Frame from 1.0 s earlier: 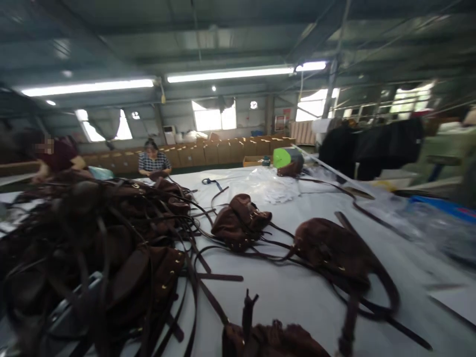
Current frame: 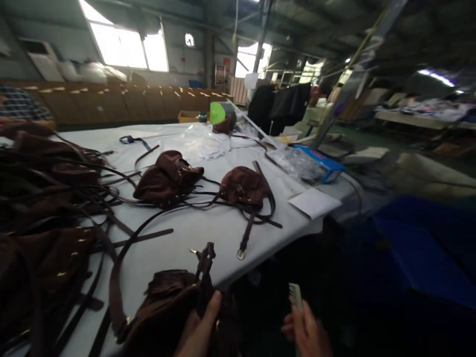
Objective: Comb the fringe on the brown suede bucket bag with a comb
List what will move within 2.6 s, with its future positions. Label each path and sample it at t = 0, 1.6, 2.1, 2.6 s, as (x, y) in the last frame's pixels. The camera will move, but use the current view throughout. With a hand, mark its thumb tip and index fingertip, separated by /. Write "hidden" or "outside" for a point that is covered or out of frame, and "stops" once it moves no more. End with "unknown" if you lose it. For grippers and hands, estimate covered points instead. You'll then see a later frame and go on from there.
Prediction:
brown suede fringed bucket bag: (178, 317) (196, 310) (201, 301) (205, 293)
white plastic comb: (296, 299) (271, 292) (247, 280) (297, 299)
left hand: (222, 289)/(222, 284) (219, 308)/(210, 294) unknown
right hand: (290, 306)/(286, 295) (278, 304)/(268, 281) (265, 304)/(248, 273) (300, 301)/(289, 284)

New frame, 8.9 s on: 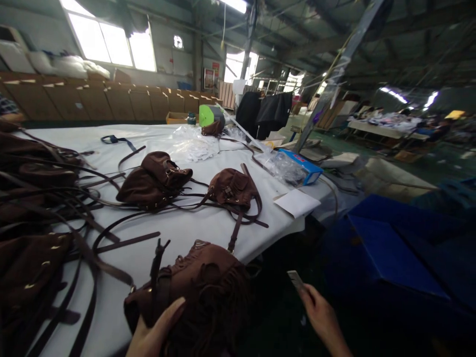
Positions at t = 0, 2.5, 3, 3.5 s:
brown suede fringed bucket bag: (193, 297) (152, 229) (178, 256) (164, 237)
white plastic comb: (299, 286) hidden (173, 254) hidden
left hand: (178, 291)/(173, 281) (178, 221)/(176, 215) (175, 222)/(179, 228) (158, 207)/(163, 212)

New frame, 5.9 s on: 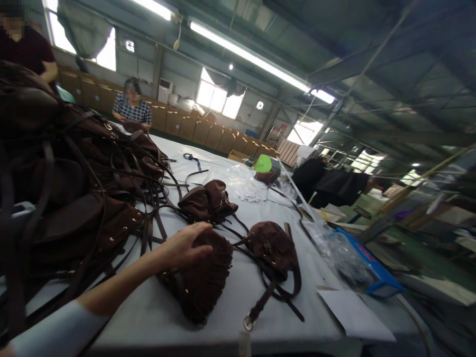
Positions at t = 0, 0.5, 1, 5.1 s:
brown suede fringed bucket bag: (197, 276) (191, 305) outside outside
left hand: (208, 250)/(213, 231) (205, 267)/(209, 267) (224, 324)/(221, 326) (232, 340)/(231, 327)

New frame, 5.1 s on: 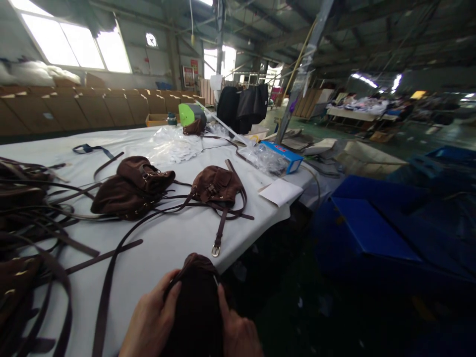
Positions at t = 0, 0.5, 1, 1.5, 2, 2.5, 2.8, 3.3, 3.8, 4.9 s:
brown suede fringed bucket bag: (195, 307) (205, 321) (170, 333) (175, 323) (189, 319) (196, 314) (193, 316) (189, 329) (189, 356) (180, 356)
white plastic comb: (219, 288) (243, 286) (211, 284) (222, 277) (227, 277) (256, 265) (258, 295) (234, 308) (241, 306) (276, 310)
left hand: (179, 281)/(183, 270) (195, 298)/(203, 287) (173, 290)/(180, 288) (145, 326)/(155, 314) (159, 326)/(167, 326) (158, 313)/(179, 301) (177, 315)/(197, 302) outside/(216, 336) (198, 356)/(185, 328) (188, 322)/(184, 332)
right hand: (228, 316)/(223, 282) (241, 296)/(237, 287) (203, 286)/(197, 284) (212, 285)/(208, 278) (214, 287)/(214, 281) (247, 260)/(247, 256) (244, 295)/(240, 283) (226, 329)/(223, 314) (239, 318)/(235, 307) (274, 295)/(272, 280)

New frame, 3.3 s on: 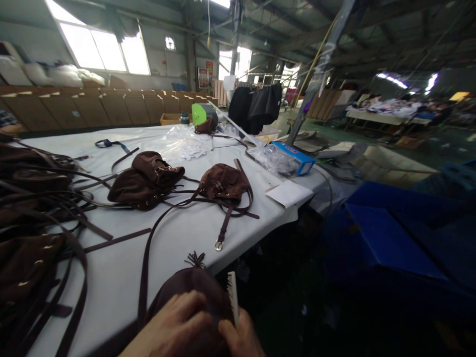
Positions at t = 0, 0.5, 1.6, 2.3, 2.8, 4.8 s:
brown suede fringed bucket bag: (190, 309) (188, 336) (180, 334) (177, 327) hidden (189, 332)
white plastic comb: (234, 299) (241, 299) (277, 308) (276, 303) (276, 300) hidden
left hand: (209, 353)/(214, 320) (196, 339)/(186, 311) (189, 306)/(185, 314) (196, 322)/(187, 337) unknown
right hand: (225, 318)/(223, 305) (238, 309)/(235, 300) (276, 293)/(274, 280) unknown

